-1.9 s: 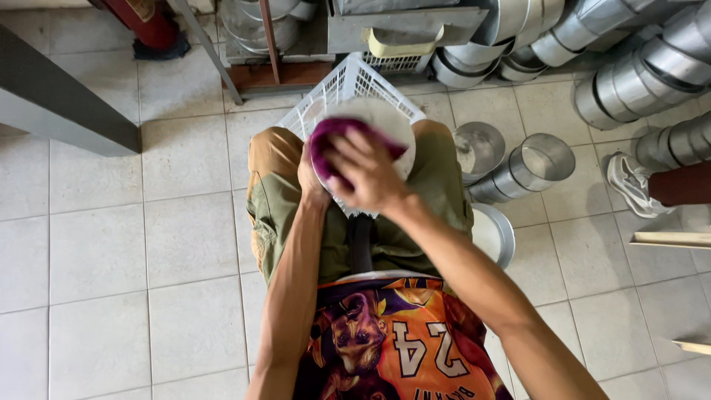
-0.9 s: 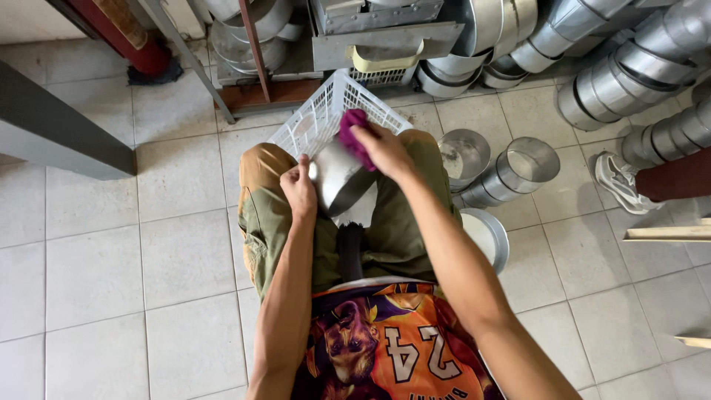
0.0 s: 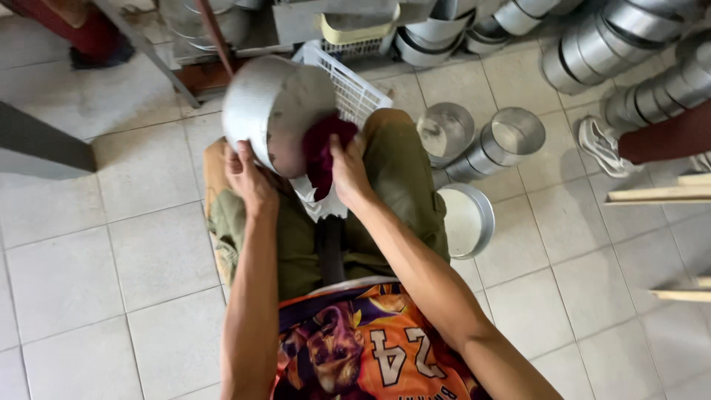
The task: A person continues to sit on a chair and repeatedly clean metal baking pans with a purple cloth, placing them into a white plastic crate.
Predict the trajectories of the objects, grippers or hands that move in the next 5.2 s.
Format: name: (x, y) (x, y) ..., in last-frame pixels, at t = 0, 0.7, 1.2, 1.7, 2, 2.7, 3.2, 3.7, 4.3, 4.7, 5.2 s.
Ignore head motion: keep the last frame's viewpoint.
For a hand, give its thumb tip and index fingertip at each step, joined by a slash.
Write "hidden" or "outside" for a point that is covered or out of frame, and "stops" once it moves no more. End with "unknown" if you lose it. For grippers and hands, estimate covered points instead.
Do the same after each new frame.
purple cloth: (323, 150) (513, 236) (451, 257) (432, 281) (433, 247) (438, 141) (293, 144) (377, 154) (425, 173) (370, 185) (357, 223)
deep round metal baking pan: (280, 117) (480, 178) (459, 213) stops
shallow round metal baking pan: hidden (284, 173) (284, 173) (284, 173) (284, 173) (314, 137) (292, 173) (324, 187) (343, 203) (309, 198) (326, 228)
left hand: (235, 138)/(246, 142) (467, 213)/(466, 212) (440, 246)/(440, 238) (485, 185)/(485, 185) (330, 130)/(331, 121) (318, 143)/(317, 140) (258, 134)/(271, 183) (265, 178)/(269, 201) (252, 174)/(254, 217) (225, 178)/(248, 234) (273, 205)/(276, 260)
right hand: (328, 133)/(336, 135) (499, 202)/(503, 194) (466, 239)/(476, 242) (429, 253)/(428, 248) (428, 262)/(428, 253) (453, 120)/(450, 126) (299, 136)/(279, 111) (382, 124)/(379, 134) (430, 144)/(413, 144) (371, 195)/(358, 152) (368, 224)/(348, 200)

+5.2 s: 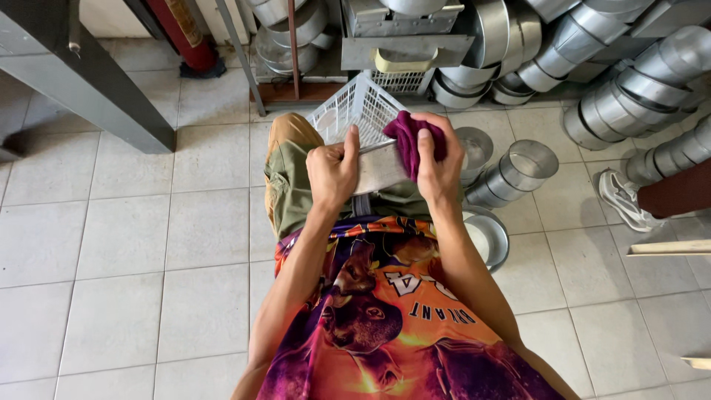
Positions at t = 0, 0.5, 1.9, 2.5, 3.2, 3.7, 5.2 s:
purple cloth: (411, 140) (418, 146) (421, 149) (392, 167) (431, 162) (426, 147) (415, 142)
shallow round metal baking pan: (381, 167) (379, 171) (383, 175) (370, 179) (386, 175) (377, 171) (368, 170)
left hand: (353, 134)/(343, 180) (346, 136)/(335, 180) (349, 139)/(342, 184) (348, 138)/(340, 185) (352, 148)/(351, 167) (350, 140)/(343, 178) (333, 134)/(327, 180)
right hand: (419, 140)/(408, 123) (427, 144)/(419, 121) (421, 157)/(415, 125) (392, 169)/(383, 136) (428, 161)/(423, 143) (423, 153)/(414, 123) (410, 144)/(395, 127)

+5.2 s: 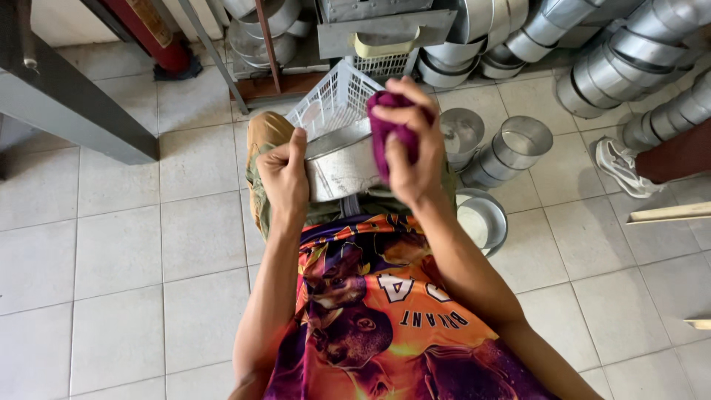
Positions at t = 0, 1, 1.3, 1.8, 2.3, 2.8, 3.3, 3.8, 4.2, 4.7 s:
purple cloth: (391, 131) (368, 157) (393, 132) (395, 123) (417, 134) (375, 145) (370, 146) (361, 153) (359, 156) (432, 123)
shallow round metal baking pan: (348, 163) (344, 170) (351, 162) (352, 158) (356, 168) (349, 158) (333, 162) (338, 154) (337, 157) (360, 153)
left hand: (305, 129)/(303, 179) (320, 135)/(315, 179) (317, 133)/(311, 175) (307, 131)/(298, 176) (302, 131)/(295, 169) (337, 137)/(336, 169) (319, 129)/(325, 168) (326, 130)/(325, 174) (319, 132)/(323, 172) (297, 128)/(305, 156)
right hand: (386, 134)/(368, 116) (363, 163)/(346, 133) (387, 139)/(376, 103) (388, 141)/(374, 106) (407, 134)/(391, 113) (368, 151)/(362, 122) (348, 164)/(335, 133) (329, 182)/(324, 144) (348, 170)/(344, 136) (433, 118)/(411, 102)

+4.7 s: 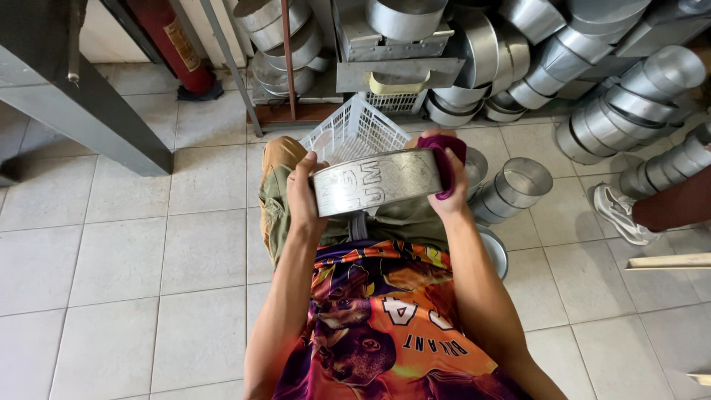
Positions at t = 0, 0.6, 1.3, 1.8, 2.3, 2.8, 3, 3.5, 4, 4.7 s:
purple cloth: (443, 160) (375, 182) (400, 165) (387, 174) (434, 161) (408, 166) (377, 180) (378, 181) (372, 176) (425, 154)
shallow round metal baking pan: (375, 182) (357, 184) (365, 185) (356, 193) (372, 193) (371, 194) (356, 189) (355, 182) (349, 187) (363, 190)
left hand: (319, 156)/(324, 181) (351, 164)/(351, 196) (339, 168)/(341, 197) (338, 163)/(336, 195) (317, 158)/(312, 190) (341, 165)/(337, 200) (348, 163)/(342, 199) (337, 158)/(337, 199) (323, 155)/(328, 197) (304, 155)/(309, 188)
right hand: (445, 156)/(425, 140) (351, 194)/(347, 162) (396, 176)/(388, 151) (370, 181)/(367, 152) (424, 149)/(416, 147) (400, 170)/(399, 139) (354, 190)/(356, 157) (352, 202)/(347, 171) (355, 197)/(352, 166) (422, 156)/(409, 140)

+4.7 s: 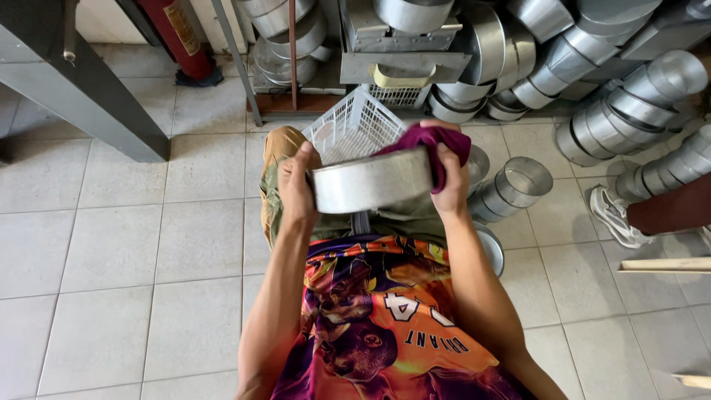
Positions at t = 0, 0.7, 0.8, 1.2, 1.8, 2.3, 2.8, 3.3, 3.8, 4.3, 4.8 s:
purple cloth: (435, 148) (374, 171) (386, 164) (388, 166) (407, 161) (431, 166) (390, 170) (407, 155) (427, 163) (432, 161) (419, 173)
shallow round metal baking pan: (371, 181) (358, 176) (354, 174) (353, 177) (359, 177) (377, 190) (360, 178) (361, 180) (372, 187) stops
left hand: (312, 143)/(316, 178) (347, 151)/(354, 184) (332, 146)/(335, 184) (333, 148)/(333, 186) (327, 148)/(330, 187) (339, 158)/(329, 188) (350, 150)/(339, 188) (331, 145)/(323, 182) (338, 149)/(327, 185) (331, 148)/(323, 182) (374, 169)/(360, 190)
right hand: (433, 149)/(420, 133) (350, 186)/(346, 156) (369, 173)/(367, 142) (360, 182)/(357, 153) (398, 175)/(394, 147) (417, 156)/(410, 148) (381, 180)/(374, 153) (397, 176)/(394, 141) (414, 166)/(414, 143) (429, 168)/(425, 141) (402, 180)/(412, 156)

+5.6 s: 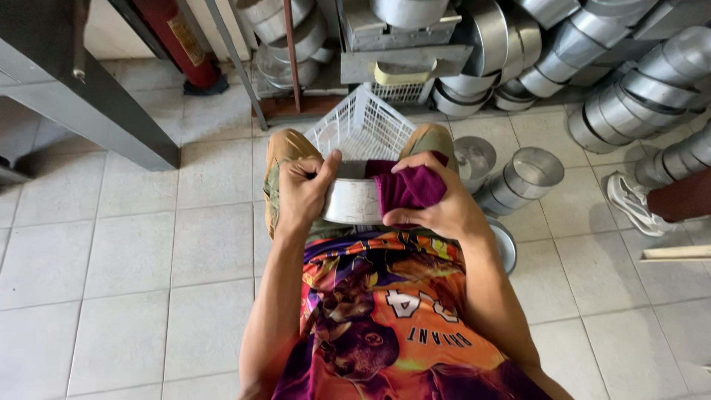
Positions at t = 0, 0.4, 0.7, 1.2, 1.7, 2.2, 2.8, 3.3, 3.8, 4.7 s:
purple cloth: (409, 188) (404, 182) (408, 177) (430, 156) (391, 164) (429, 156) (366, 170) (367, 183) (367, 181) (431, 175)
shallow round metal baking pan: (359, 194) (355, 196) (359, 194) (374, 177) (354, 170) (371, 169) (353, 189) (357, 185) (364, 173) (371, 184)
left hand: (341, 155)/(324, 194) (336, 153)/(315, 186) (337, 154)/(322, 184) (351, 154)/(340, 168) (345, 152)/(329, 173) (346, 149)/(335, 172) (350, 149)/(346, 182) (352, 151)/(354, 181) (351, 152)/(347, 185) (319, 151)/(323, 178)
right hand: (383, 211)/(395, 171) (377, 199)/(385, 179) (381, 183)/(385, 174) (406, 154)/(409, 136) (393, 192)/(386, 166) (442, 152)/(457, 160) (357, 168)/(371, 179) (357, 168)/(367, 181) (363, 171)/(372, 182) (435, 137)/(413, 142)

